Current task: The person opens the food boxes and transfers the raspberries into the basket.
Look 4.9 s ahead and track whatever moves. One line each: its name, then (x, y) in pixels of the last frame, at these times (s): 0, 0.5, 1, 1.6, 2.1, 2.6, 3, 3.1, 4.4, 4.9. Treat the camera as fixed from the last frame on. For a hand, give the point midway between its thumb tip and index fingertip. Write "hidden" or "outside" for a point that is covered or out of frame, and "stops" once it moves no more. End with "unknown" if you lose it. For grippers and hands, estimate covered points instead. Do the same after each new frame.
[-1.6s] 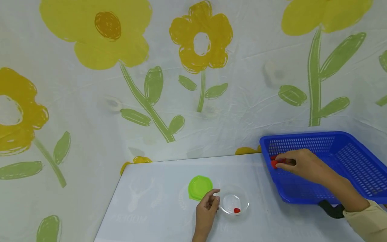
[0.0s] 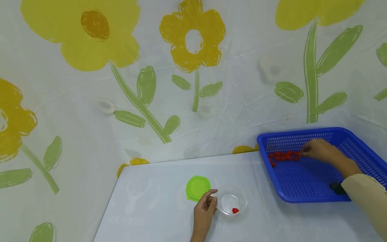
red raspberry: (301, 153) (303, 153) (303, 152) hidden hidden (309, 153) stops
right hand: (303, 156) (305, 160) (304, 160) (291, 152) (281, 157) (272, 165) (259, 179) (257, 181) (234, 209) (235, 211)

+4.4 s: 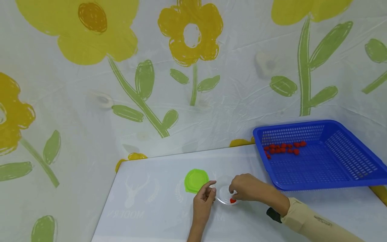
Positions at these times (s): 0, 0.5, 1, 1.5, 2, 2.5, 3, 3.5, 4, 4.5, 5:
red raspberry: (233, 200) (233, 200) (233, 201) (231, 199) (231, 183) (250, 161) (272, 146) (284, 142) (295, 139) (302, 142) (303, 144)
right hand: (232, 199) (233, 201) (231, 201) (231, 201) (232, 185) (252, 165) (274, 149) (286, 143) (297, 141) (303, 145) (305, 150)

